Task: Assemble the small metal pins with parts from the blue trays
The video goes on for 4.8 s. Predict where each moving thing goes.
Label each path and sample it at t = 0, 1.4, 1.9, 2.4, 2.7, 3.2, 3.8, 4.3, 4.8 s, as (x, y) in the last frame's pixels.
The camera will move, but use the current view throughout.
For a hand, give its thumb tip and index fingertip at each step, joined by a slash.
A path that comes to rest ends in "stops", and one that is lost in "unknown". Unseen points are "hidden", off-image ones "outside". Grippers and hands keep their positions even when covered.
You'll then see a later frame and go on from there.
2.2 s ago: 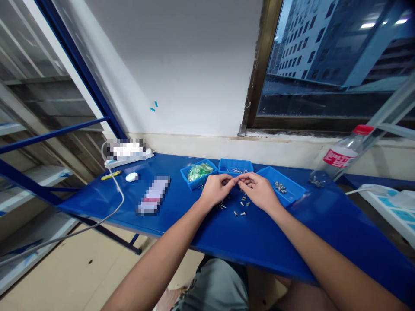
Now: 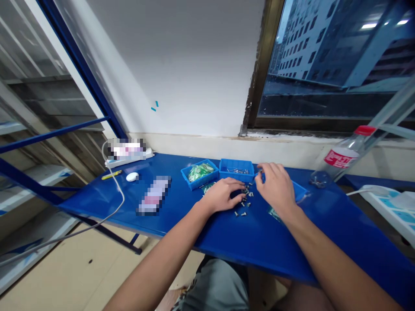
left hand: (246, 198)/(249, 192) (235, 183)/(239, 173) (236, 184)/(240, 173) (235, 183)/(238, 181) (234, 186)/(237, 183) (240, 183)/(239, 184) (233, 188)/(237, 184) (237, 184)/(237, 186) (236, 185)/(239, 183)
right hand: (260, 175)/(256, 169) (243, 183)/(238, 183) (242, 184)/(236, 181) (243, 182)/(238, 182) (239, 185)/(238, 182) (243, 185)/(239, 184) (240, 186)/(238, 182) (242, 185)/(238, 184) (242, 184)/(238, 183)

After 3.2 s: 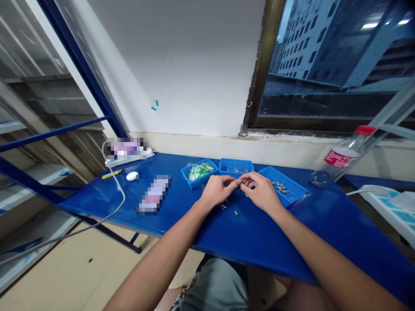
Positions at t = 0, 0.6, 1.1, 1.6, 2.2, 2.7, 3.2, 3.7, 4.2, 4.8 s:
small clear bag of green parts: (275, 212) (275, 212) (275, 212) (275, 212) (275, 212) (275, 212) (275, 212) (277, 216) (255, 204) (242, 174)
left hand: (240, 182)/(240, 184) (234, 187)/(237, 183) (238, 184)/(237, 185) (236, 185)/(239, 182) (234, 187)/(238, 176) (262, 215)/(264, 200) (265, 211)/(268, 206) (272, 227)/(281, 215) (251, 208)/(254, 206) (239, 175)/(236, 165)
right hand: (243, 184)/(240, 183) (240, 186)/(238, 181) (243, 185)/(238, 183) (243, 183)/(238, 182) (239, 187)/(237, 179) (264, 175)/(263, 170) (258, 175)/(259, 168) (258, 171)/(260, 168) (258, 171)/(260, 169) (243, 179)/(244, 174)

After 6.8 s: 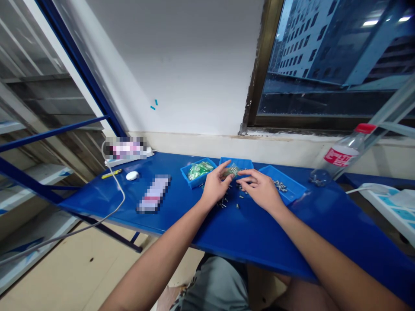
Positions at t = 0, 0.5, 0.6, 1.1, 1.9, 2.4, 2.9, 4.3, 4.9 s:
small clear bag of green parts: (230, 173) (237, 173) (236, 173) (206, 167) hidden hidden hidden hidden hidden
small clear bag of green parts: (211, 188) (211, 188) (211, 188) (211, 188) (211, 188) (220, 183) (232, 174) stops
left hand: (235, 176)/(233, 162) (241, 179)/(238, 171) (237, 177)/(237, 171) (208, 171)/(213, 169) (211, 167)/(216, 163) (218, 171)/(223, 165) (231, 178)/(230, 165) (234, 179)/(227, 172) (236, 181)/(230, 172)
right hand: (240, 181)/(239, 175) (242, 177)/(243, 175) (242, 176)/(243, 173) (241, 178)/(240, 177) (220, 201)/(214, 197) (228, 186)/(220, 180) (236, 179)/(242, 173) (236, 180)/(237, 174) (236, 180)/(238, 174)

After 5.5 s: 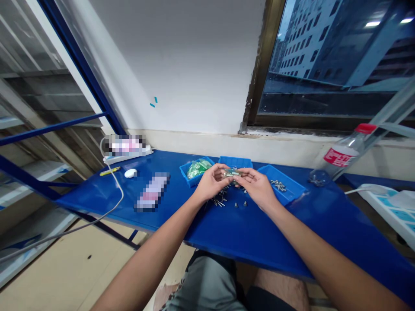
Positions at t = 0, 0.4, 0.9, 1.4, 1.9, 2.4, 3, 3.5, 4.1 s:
small clear bag of green parts: (232, 173) (232, 171) (229, 170) (186, 162) (194, 171) hidden hidden hidden hidden
left hand: (235, 180)/(229, 171) (234, 176)/(229, 167) (232, 176)/(231, 168) (186, 165)/(188, 158) (197, 169)/(196, 169) (230, 166)/(236, 159) (231, 175)/(236, 175) (232, 176)/(237, 176) (232, 173)/(232, 169)
right hand: (236, 177)/(237, 172) (236, 176)/(238, 172) (232, 181)/(232, 174) (235, 179)/(233, 176) (229, 190)/(225, 186) (230, 192)/(225, 191) (234, 188)/(233, 190) (230, 192)/(228, 193) (240, 176)/(236, 174)

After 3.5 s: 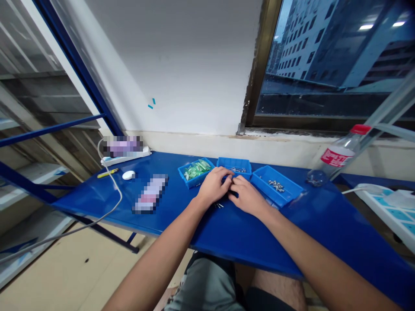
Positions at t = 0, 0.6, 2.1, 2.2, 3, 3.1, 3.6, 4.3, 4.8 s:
thin metal pin: hidden (233, 173) (234, 176) (234, 175) (248, 167) (244, 168) (247, 167) (240, 180) (235, 176)
left hand: (231, 177)/(235, 177) (230, 174)/(231, 170) (233, 180)/(229, 173) (233, 175)/(226, 170) (245, 201)/(248, 192) (246, 208)/(247, 195) (247, 203)/(252, 198) (233, 181)/(236, 178) (234, 180)/(234, 173)
right hand: (229, 193)/(227, 194) (239, 177)/(234, 175) (239, 178)/(239, 180) (237, 178)/(236, 183) (243, 170)/(243, 175) (241, 171)/(240, 176) (248, 165)/(245, 173) (244, 170)/(242, 173) (236, 177)/(239, 176)

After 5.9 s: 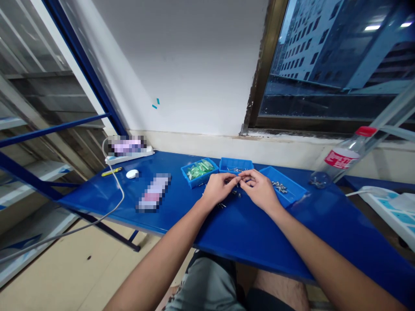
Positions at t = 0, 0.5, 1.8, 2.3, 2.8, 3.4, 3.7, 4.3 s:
left hand: (240, 179)/(241, 180) (234, 184)/(238, 181) (234, 182)/(236, 173) (250, 203)/(253, 192) (240, 197)/(242, 196) (235, 186)/(239, 181) (236, 185)/(237, 178) (241, 179)/(242, 178)
right hand: (240, 181)/(239, 178) (238, 180)/(239, 179) (239, 182)/(239, 180) (260, 173)/(254, 169) (255, 174)/(254, 173) (243, 181)/(238, 181) stops

